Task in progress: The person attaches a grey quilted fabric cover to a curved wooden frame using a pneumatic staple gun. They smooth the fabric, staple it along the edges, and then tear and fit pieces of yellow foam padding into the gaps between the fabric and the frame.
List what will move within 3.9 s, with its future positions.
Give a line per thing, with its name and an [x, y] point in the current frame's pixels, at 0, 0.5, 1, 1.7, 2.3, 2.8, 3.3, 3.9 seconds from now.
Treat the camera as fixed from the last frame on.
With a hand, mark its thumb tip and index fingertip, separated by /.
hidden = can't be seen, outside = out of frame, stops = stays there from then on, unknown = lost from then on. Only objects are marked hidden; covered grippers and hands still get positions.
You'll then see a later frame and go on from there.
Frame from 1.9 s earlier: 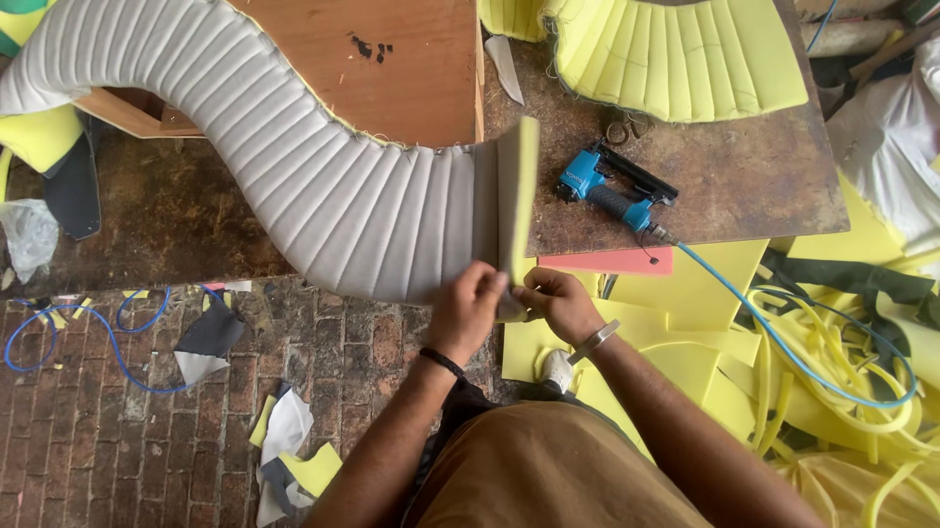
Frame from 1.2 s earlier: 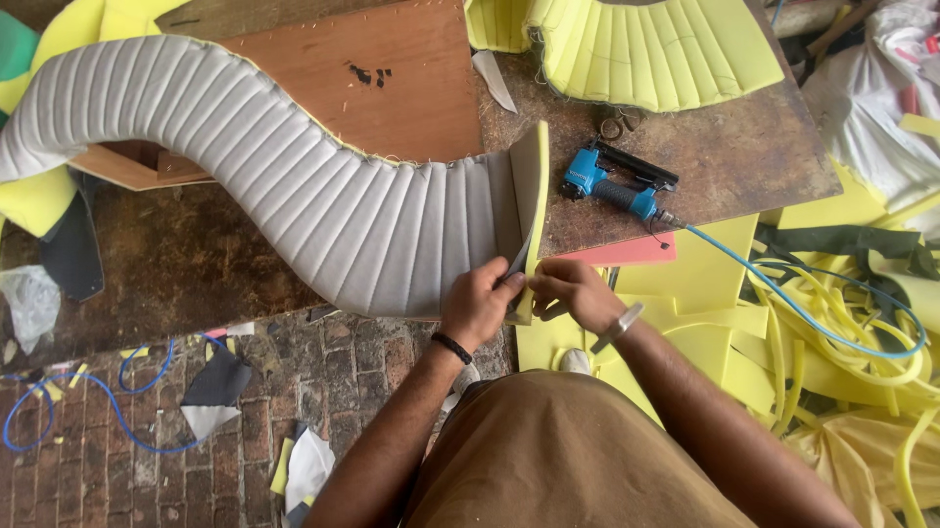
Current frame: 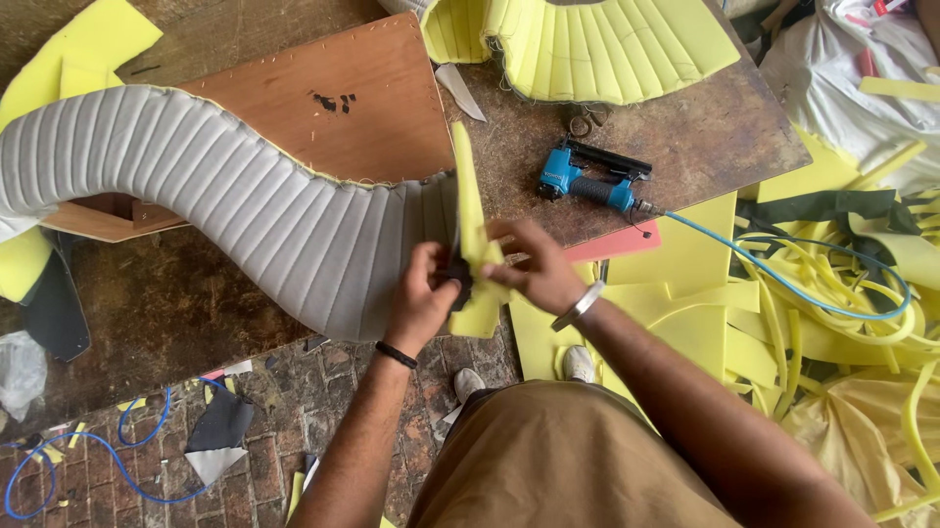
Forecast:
grey quilted foam-backed fabric cover: [272, 205] [223, 215] [227, 201] [218, 200] [226, 195] [227, 207] [235, 198] [239, 198]
left hand: [460, 274]/[449, 253] [410, 197]/[399, 193] [421, 194]/[417, 189] [423, 179]/[398, 174] [447, 264]/[412, 253] [441, 268]/[416, 257] [440, 274]/[420, 267] [438, 269]/[421, 259]
right hand: [484, 272]/[484, 231] [458, 241]/[455, 227] [433, 199]/[451, 192] [461, 233]/[473, 215] [462, 229]/[463, 226] [454, 264]/[452, 240] [488, 125]/[492, 124] [451, 222]/[453, 212]

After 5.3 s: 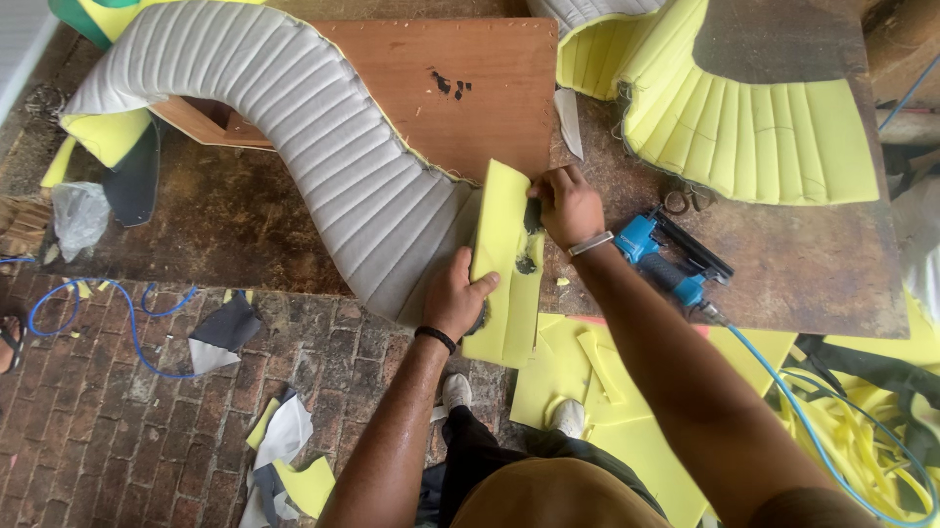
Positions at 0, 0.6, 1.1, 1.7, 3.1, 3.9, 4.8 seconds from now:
grey quilted foam-backed fabric cover: [331, 147] [336, 142] [340, 144] [355, 141] [357, 149] [364, 153] [342, 122]
left hand: [494, 275]/[483, 265] [515, 247]/[475, 215] [535, 204]/[500, 186] [533, 200]/[498, 183] [541, 192]/[506, 173] [552, 188]/[514, 171] [573, 182]/[547, 162]
right hand: [535, 186]/[541, 188] [575, 224]/[571, 229] [546, 307]/[552, 309] [527, 287]/[547, 287] [528, 316]/[544, 314] [545, 309]/[555, 310] [532, 417]/[535, 414]

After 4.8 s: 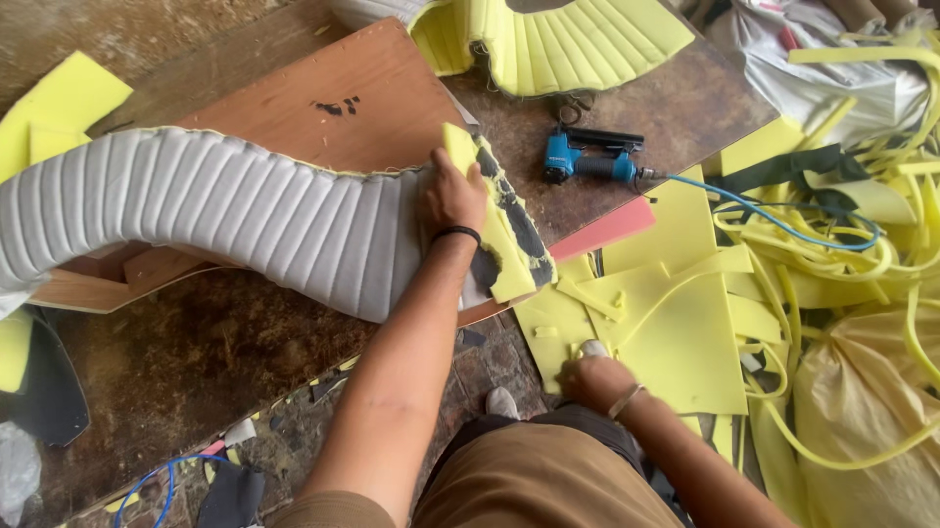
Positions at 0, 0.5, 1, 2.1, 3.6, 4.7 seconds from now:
grey quilted foam-backed fabric cover: [264, 205] [280, 192] [258, 201] [244, 213] [249, 208] [238, 203]
left hand: [478, 163]/[450, 158] [515, 244]/[490, 261] [501, 245]/[489, 269] [482, 221]/[479, 236] [454, 191]/[458, 198] [443, 164]/[441, 167]
right hand: [558, 374]/[559, 371] [515, 278]/[534, 244] [508, 228]/[516, 233] [489, 223]/[493, 223] [520, 171]/[519, 179] [447, 150]/[457, 149]

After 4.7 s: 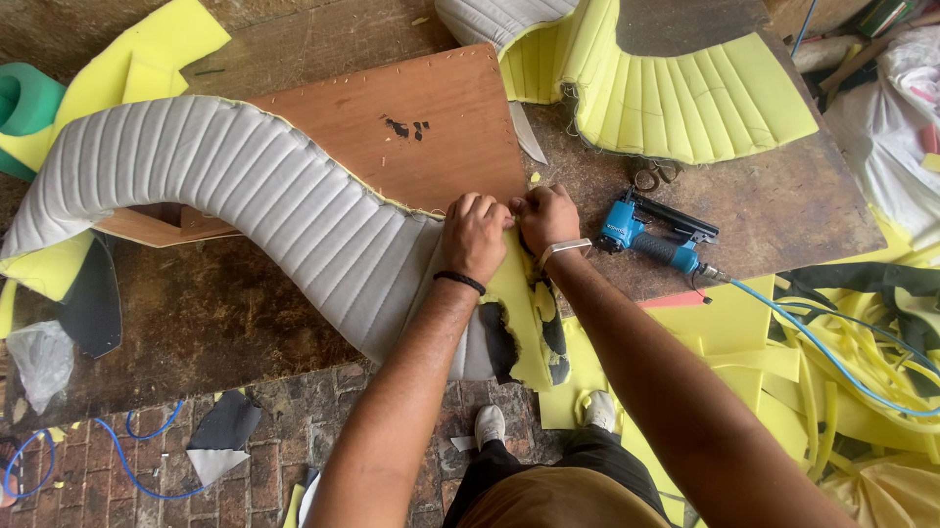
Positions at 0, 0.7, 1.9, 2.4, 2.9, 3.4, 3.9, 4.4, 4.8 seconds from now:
grey quilted foam-backed fabric cover: [301, 205] [296, 208] [297, 205] [295, 219] [298, 219] [313, 214] [328, 212] [334, 237] [316, 218]
left hand: [505, 219]/[501, 222] [506, 225]/[504, 211] [529, 309]/[504, 272] [515, 296]/[513, 296] [515, 280]/[511, 279] [515, 299]/[517, 294] [528, 366]/[517, 375] [526, 275]/[502, 270] [511, 258]/[497, 263]
right hand: [513, 201]/[525, 202] [514, 203]/[525, 204] [507, 203]/[522, 204] [502, 206]/[517, 207] [500, 205]/[516, 206] [510, 222]/[517, 212] [525, 267]/[526, 237] [520, 310]/[530, 297] [522, 296]/[545, 298]

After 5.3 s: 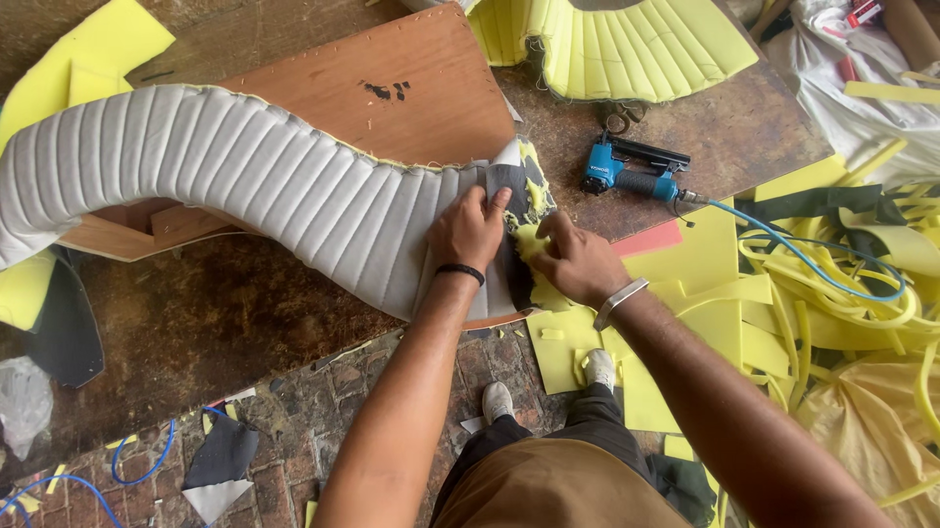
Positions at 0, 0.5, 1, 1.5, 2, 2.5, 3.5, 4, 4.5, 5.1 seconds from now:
grey quilted foam-backed fabric cover: [291, 176] [283, 176] [274, 178] [277, 177] [283, 179] [307, 173] [313, 165] [303, 160] [283, 161] [311, 182]
left hand: [505, 189]/[487, 207] [504, 196]/[487, 203] [501, 194]/[485, 202] [503, 193]/[486, 201] [501, 190]/[485, 197] [535, 197]/[501, 203] [537, 201]/[507, 209] [524, 197]/[501, 207] [502, 185]/[477, 193] [504, 191]/[479, 203]
right hand: [530, 253]/[548, 237] [517, 242]/[529, 232] [544, 271]/[561, 274] [531, 262]/[562, 254] [542, 305]/[554, 309] [561, 272]/[565, 255] [536, 249]/[556, 257] [569, 330]/[553, 321] [517, 238]/[531, 243] [563, 276]/[570, 275]

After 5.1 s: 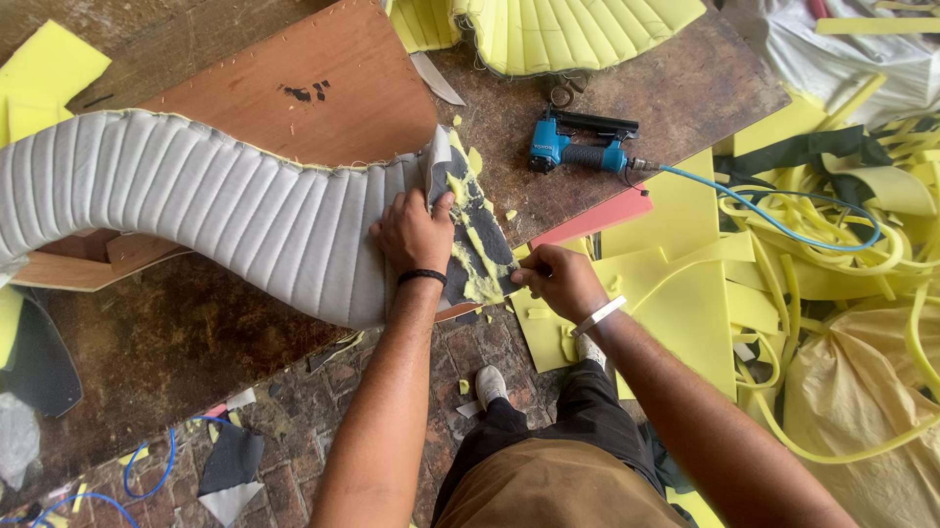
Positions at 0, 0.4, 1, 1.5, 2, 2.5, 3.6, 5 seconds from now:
grey quilted foam-backed fabric cover: [247, 202] [290, 220] [275, 227] [268, 222] [253, 234] [253, 231] [282, 231] [254, 258]
curved wooden frame: [305, 104] [305, 104] [305, 104] [305, 104] [305, 104] [305, 104] [305, 104] [300, 151]
left hand: [450, 196]/[427, 209] [455, 196]/[426, 187] [435, 216]/[422, 216] [434, 215]/[421, 215] [428, 219]/[412, 218] [427, 212]/[412, 209] [600, 247]/[597, 204] [456, 221]/[437, 219]
right hand: [515, 279]/[525, 277] [518, 236]/[517, 226] [501, 160]/[502, 156] [472, 236]/[472, 224] [460, 209]/[455, 203] [481, 201]/[471, 207] [515, 183]/[503, 201] [571, 216]/[577, 184]

